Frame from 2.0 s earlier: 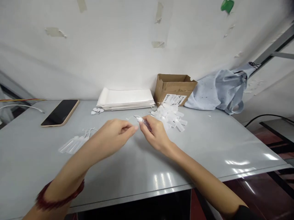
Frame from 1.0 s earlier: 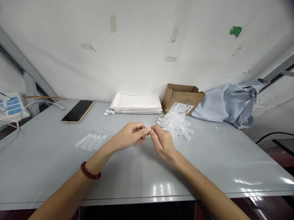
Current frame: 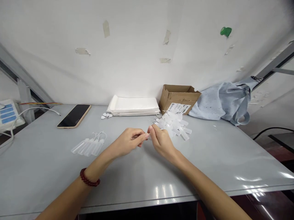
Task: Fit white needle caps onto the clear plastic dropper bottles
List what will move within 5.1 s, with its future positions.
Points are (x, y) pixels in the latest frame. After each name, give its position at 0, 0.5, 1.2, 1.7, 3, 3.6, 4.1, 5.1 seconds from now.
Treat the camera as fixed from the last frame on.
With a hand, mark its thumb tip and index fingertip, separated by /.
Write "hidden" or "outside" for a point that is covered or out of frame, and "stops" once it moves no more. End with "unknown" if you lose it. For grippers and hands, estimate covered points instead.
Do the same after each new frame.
clear plastic dropper bottle: (151, 141) (153, 142) (151, 134) (152, 140) (147, 134) (161, 135) stops
white needle cap: (148, 135) (149, 139) (147, 136) (150, 138) (145, 130) (134, 134) (134, 134) hidden
clear plastic dropper bottle: (98, 148) (98, 148) (98, 148) (98, 148) (98, 148) (97, 147) (110, 142) (141, 135)
white needle cap: hidden hidden hidden hidden (107, 118) (105, 121) (105, 123) (135, 128)
left hand: (148, 134)/(142, 145) (148, 139)/(146, 147) (148, 135)/(140, 144) (151, 138)/(147, 145) (105, 122)/(108, 119) (103, 124)/(107, 120) (103, 125)/(109, 124) (137, 128)/(138, 128)
right hand: (150, 128)/(150, 135) (147, 136)/(152, 141) (148, 129)/(148, 136) (146, 133)/(151, 140) (134, 145)/(132, 144) (87, 160)/(104, 139) (107, 149)/(115, 136) (142, 142)/(139, 127)

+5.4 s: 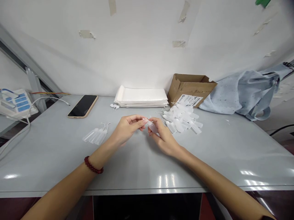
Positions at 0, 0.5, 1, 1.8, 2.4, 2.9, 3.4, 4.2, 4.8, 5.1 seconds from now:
clear plastic dropper bottle: (152, 127) (152, 127) (153, 129) (154, 131) (155, 133) (155, 132) (156, 133) (156, 133) (153, 132) (165, 119)
white needle cap: (146, 121) (148, 124) (147, 127) (149, 129) (149, 130) (150, 130) (151, 132) (150, 131) (149, 131) (160, 115)
left hand: (148, 120)/(148, 121) (149, 123)/(148, 124) (150, 128)/(149, 127) (150, 128)/(151, 131) (151, 129)/(147, 138) (150, 127)/(143, 139) (153, 131)/(146, 139) (150, 130)/(146, 137) (150, 129)/(148, 136) (134, 115)/(134, 118)
right hand: (153, 132)/(148, 122) (154, 133)/(148, 121) (153, 135)/(150, 127) (152, 136)/(152, 128) (152, 137)/(154, 129) (154, 136)/(156, 129) (154, 137)/(157, 131) (152, 138)/(154, 131) (150, 131)/(154, 139) (161, 121)/(163, 122)

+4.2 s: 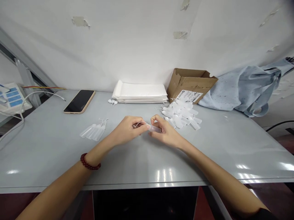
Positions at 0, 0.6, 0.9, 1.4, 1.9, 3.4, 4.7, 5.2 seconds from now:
clear plastic dropper bottle: (155, 129) (152, 128) (164, 115) (165, 114) (150, 128) (150, 128) hidden hidden
white needle cap: (148, 126) (148, 126) (160, 111) (161, 116) (162, 121) stops
clear plastic dropper bottle: (99, 134) (99, 134) (99, 134) (99, 134) (99, 134) (99, 134) (148, 122) (150, 123)
white needle cap: hidden hidden hidden hidden (109, 109) (112, 108) (137, 110) (145, 116)
left hand: (149, 126)/(145, 133) (149, 125)/(147, 132) (132, 111)/(132, 114) (107, 105)/(112, 100) (107, 110)/(110, 110) (114, 108)/(113, 110) (140, 108)/(138, 113) (148, 115)/(146, 118)
right hand: (150, 133)/(153, 127) (149, 126)/(153, 135) (161, 117)/(162, 118) (164, 116)/(166, 116) (159, 121)/(157, 119) (126, 135)/(128, 129) (150, 131)/(147, 115) (153, 131)/(146, 118)

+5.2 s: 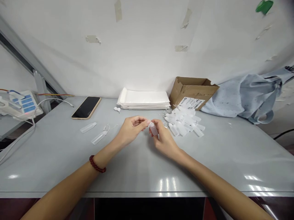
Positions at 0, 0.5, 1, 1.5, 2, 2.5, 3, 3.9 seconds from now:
white needle cap: (149, 123) (150, 127) (151, 128) (150, 128) (151, 128) (151, 128) stops
left hand: (152, 121)/(150, 125) (153, 128)/(153, 128) (152, 126)/(149, 127) (152, 129)/(151, 130) (151, 128)/(146, 135) (151, 129)/(145, 136) (151, 128)/(144, 136) (152, 131)/(151, 133)
right hand: (156, 137)/(150, 125) (156, 137)/(150, 131) (155, 136)/(151, 131) (152, 137)/(149, 129) (145, 135)/(150, 130) (144, 136)/(150, 132) (142, 138)/(148, 133) (145, 133)/(150, 134)

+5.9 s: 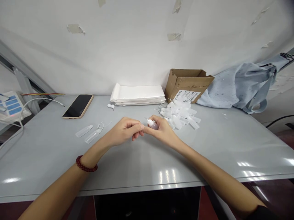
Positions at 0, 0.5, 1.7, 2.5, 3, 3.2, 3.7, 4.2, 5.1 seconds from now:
clear plastic dropper bottle: (154, 125) (153, 128) (153, 132) (152, 132) (152, 134) (152, 134) (152, 135) (152, 135) (174, 109)
white needle cap: (150, 122) (149, 125) (149, 129) (148, 129) (147, 131) (148, 132) (149, 132) (148, 133) (171, 105)
left hand: (144, 126)/(137, 139) (142, 132)/(138, 143) (147, 139)/(140, 152) (150, 130)/(139, 144) (150, 133)/(143, 140) (150, 134)/(144, 140) (150, 127)/(137, 138) (150, 131)/(142, 140) (103, 116)/(115, 106)
right hand: (141, 129)/(152, 128) (140, 137)/(151, 133) (141, 146)/(150, 137) (140, 144)/(148, 136) (137, 147)/(141, 143) (138, 148)/(142, 144) (137, 141)/(139, 140) (136, 145)/(139, 141) (173, 108)/(175, 107)

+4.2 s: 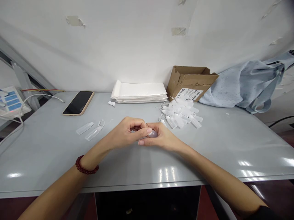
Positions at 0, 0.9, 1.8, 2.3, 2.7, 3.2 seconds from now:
clear plastic dropper bottle: (153, 134) (176, 107) hidden hidden hidden hidden
white needle cap: (150, 131) (173, 103) hidden hidden hidden hidden
clear plastic dropper bottle: (93, 133) (93, 133) (93, 133) (93, 133) (89, 139) hidden
white needle cap: hidden (113, 103) (114, 111) (111, 101) (99, 93) (101, 94)
left hand: (151, 130)/(143, 139) (104, 113)/(115, 104) (112, 112)/(117, 111) (112, 102)/(113, 102) (102, 94)/(100, 95) (104, 95)/(102, 96)
right hand: (137, 144)/(140, 139) (175, 107)/(177, 105) (177, 101)/(180, 98) (102, 131)/(109, 125) (74, 141)/(99, 128) (90, 141)/(102, 129)

